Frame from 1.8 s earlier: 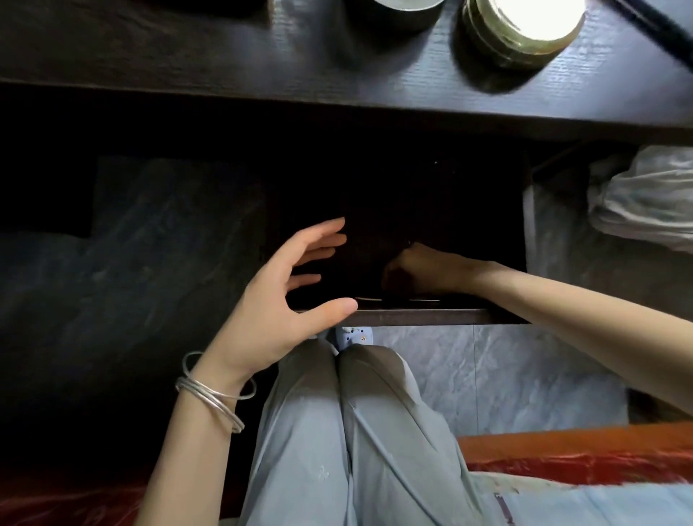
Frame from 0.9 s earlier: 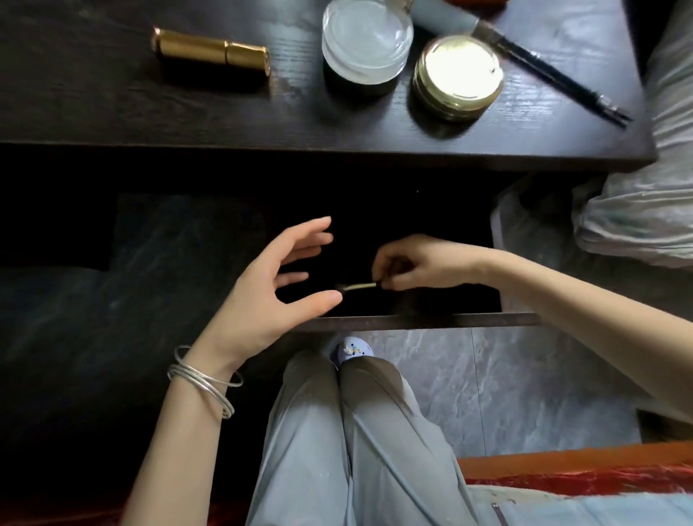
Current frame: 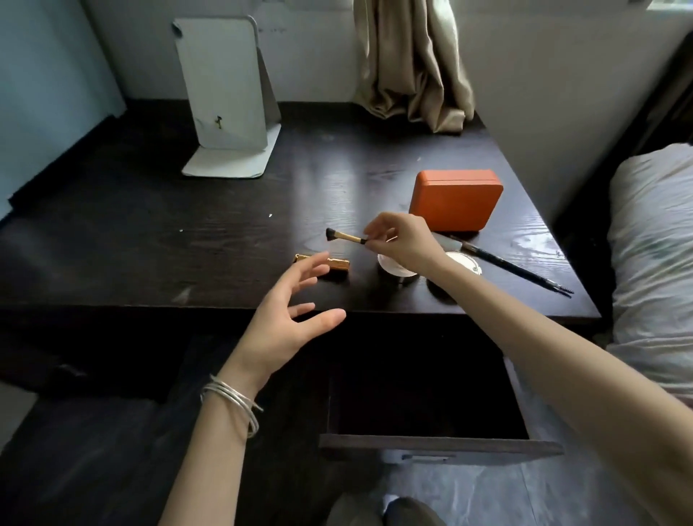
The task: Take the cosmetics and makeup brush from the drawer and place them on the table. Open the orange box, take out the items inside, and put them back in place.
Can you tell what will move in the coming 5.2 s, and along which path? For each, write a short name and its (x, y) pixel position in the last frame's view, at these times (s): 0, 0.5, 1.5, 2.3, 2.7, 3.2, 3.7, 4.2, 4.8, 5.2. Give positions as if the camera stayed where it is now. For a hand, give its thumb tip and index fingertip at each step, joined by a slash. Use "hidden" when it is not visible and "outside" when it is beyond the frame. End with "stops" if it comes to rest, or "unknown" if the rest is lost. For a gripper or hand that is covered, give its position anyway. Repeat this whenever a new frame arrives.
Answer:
thin makeup brush with gold ferrule: (369, 242) (338, 240) stops
dark wooden drawer: (428, 396) (428, 396) (428, 396) (424, 381) (418, 356) (416, 342) (420, 310) hidden hidden hidden
orange hinged box: (456, 201) (456, 201) (456, 201) (456, 201) (456, 201) (456, 201) (456, 201) (456, 201) (450, 223) (435, 228)
left hand: (343, 315)/(332, 252) (329, 320)/(318, 264) outside/(398, 448) (399, 521)/(386, 445) (388, 454)/(377, 392) (379, 421)/(367, 365) (386, 303)/(372, 237) (410, 197)/(399, 140) (468, 148)/(451, 124) (446, 176)/(440, 161)
right hand: (368, 247)/(366, 236) (339, 240)/(338, 231) (472, 471)/(475, 442) (427, 455)/(449, 412) (406, 383)/(433, 350) (398, 360)/(426, 328) (424, 339)/(444, 300) (459, 225)/(487, 201) (464, 199)/(480, 199) (454, 180)/(461, 180)

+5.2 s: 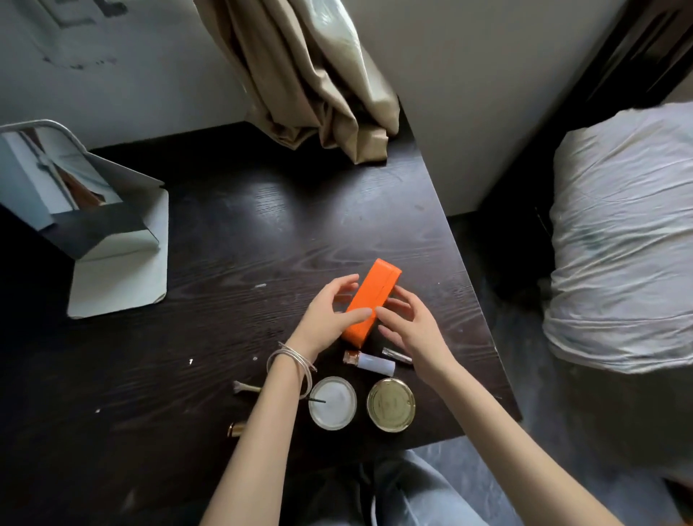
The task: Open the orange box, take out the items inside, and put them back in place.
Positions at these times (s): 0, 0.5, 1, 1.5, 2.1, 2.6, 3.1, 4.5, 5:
orange hinged box: (371, 300) (284, 303) (252, 299) (250, 300) (249, 299) (248, 301) stops
left hand: (366, 313)/(359, 278) (280, 310)/(268, 282) (240, 304)/(224, 271) (236, 306)/(220, 270) (208, 309)/(195, 281) (206, 322)/(187, 289) (207, 320)/(189, 298) (131, 336)/(121, 296) (134, 334)/(132, 295)
right hand: (376, 310)/(386, 286) (282, 305)/(289, 281) (242, 302)/(249, 280) (247, 303)/(251, 282) (272, 299)/(267, 267) (285, 308)/(284, 277) (281, 310)/(292, 279) (207, 306)/(216, 281) (210, 310)/(220, 285)

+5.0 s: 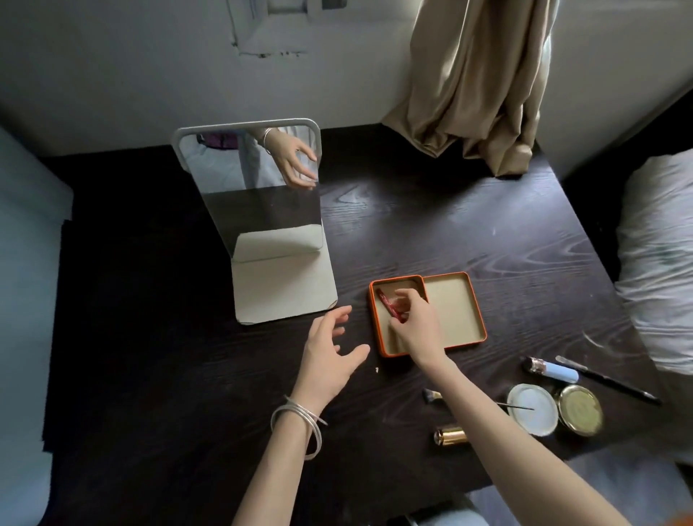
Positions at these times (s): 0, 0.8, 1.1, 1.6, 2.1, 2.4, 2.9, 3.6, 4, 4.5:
red cosmetic pencil: (394, 310) (417, 315) (456, 364) (463, 375) stops
black cosmetic tube with pale cap: (406, 320) (406, 320) (406, 320) (406, 320) (384, 322) (384, 328) (454, 318) (501, 335) hidden hidden
left hand: (366, 346)/(353, 305) (366, 346)/(360, 304) (381, 353)/(375, 312) (401, 364)/(390, 322) (370, 359)/(362, 319) (366, 357)/(359, 316) (391, 349)/(383, 308) (440, 361)/(433, 320) (428, 355)/(417, 315) (419, 355)/(408, 316)
right hand: (392, 318)/(396, 292) (411, 319)/(421, 285) (456, 370)/(465, 331) (451, 375)/(457, 345) (381, 314)/(390, 300) (384, 331)/(393, 310) (455, 328)/(465, 308) (501, 340)/(518, 321) (484, 316)/(488, 300) (486, 305)/(482, 302)

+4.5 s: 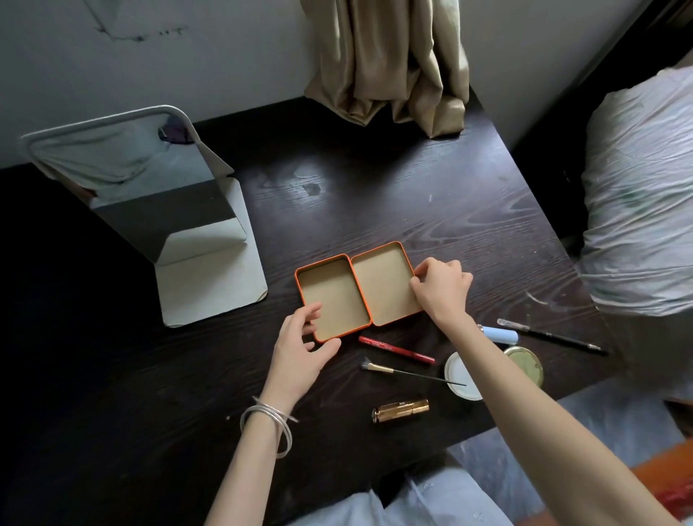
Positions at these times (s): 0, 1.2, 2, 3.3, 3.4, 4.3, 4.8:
orange hinged box: (360, 291) (328, 296) (318, 299) (326, 303) (325, 303) (319, 194) (321, 196)
left hand: (337, 339)/(324, 300) (313, 307)/(298, 305) (287, 293)/(282, 290) (306, 325)/(291, 286) (306, 323)/(289, 283) (309, 222)/(295, 190) (307, 216)/(290, 179)
right hand: (419, 277)/(417, 275) (321, 324)/(326, 329) (343, 290)/(343, 288) (355, 324)/(346, 287) (355, 324)/(346, 285) (340, 207)/(343, 178) (337, 203)/(335, 166)

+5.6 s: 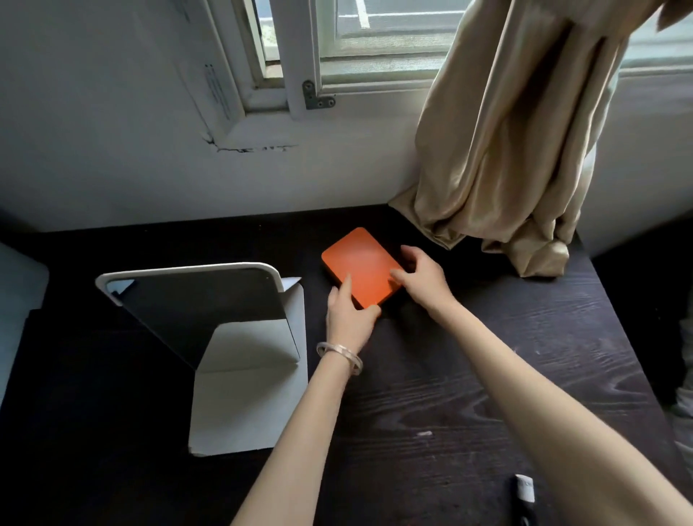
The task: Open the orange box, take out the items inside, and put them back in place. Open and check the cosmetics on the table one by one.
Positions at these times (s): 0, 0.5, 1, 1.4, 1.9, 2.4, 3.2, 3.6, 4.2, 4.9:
orange hinged box: (363, 267) (342, 246) (290, 233) (247, 242) (255, 230) stops
left hand: (378, 308)/(349, 268) (176, 210)/(200, 157) (214, 204)/(224, 211) (190, 222)/(211, 232) (142, 207)/(171, 213) (281, 508)/(312, 387) outside outside outside outside
right hand: (394, 270)/(404, 245) (359, 249)/(369, 246) (323, 230)/(312, 223) (288, 226)/(283, 218) (278, 217)/(276, 211) (482, 514)/(453, 406) outside outside outside outside

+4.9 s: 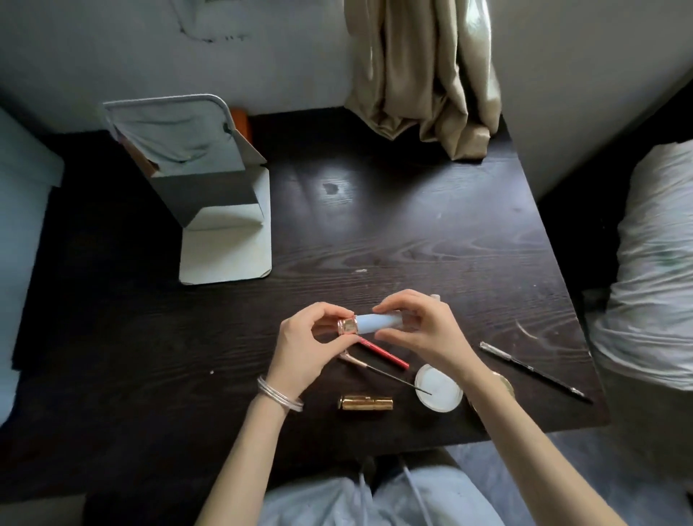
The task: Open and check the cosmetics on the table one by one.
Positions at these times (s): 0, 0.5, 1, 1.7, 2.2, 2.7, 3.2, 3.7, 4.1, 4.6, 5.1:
rose-gold lipstick body: (348, 326) (236, 311) (230, 295) (228, 266) (227, 265) (235, 275) (231, 298) (220, 301) (218, 298) (225, 295) (226, 293)
light blue lipstick cap: (379, 322) (354, 298) (301, 289) (281, 253) (276, 259) stops
left hand: (357, 339)/(354, 317) (229, 336)/(222, 314) (230, 313)/(223, 295) (230, 282)/(222, 267) (230, 281)/(222, 267) (241, 294)/(234, 281) (239, 318)/(227, 300) (220, 310)/(221, 296) (227, 315)/(223, 292) (223, 306)/(225, 278) (230, 310)/(231, 290)
right hand: (375, 336)/(375, 312) (357, 316)/(356, 295) (302, 305)/(299, 282) (289, 264)/(284, 251) (286, 272)/(290, 245) (242, 282)/(236, 271) (235, 301)/(246, 299) (215, 301)/(233, 300) (219, 302)/(227, 300) (226, 298)/(235, 295) (225, 295)/(229, 293)

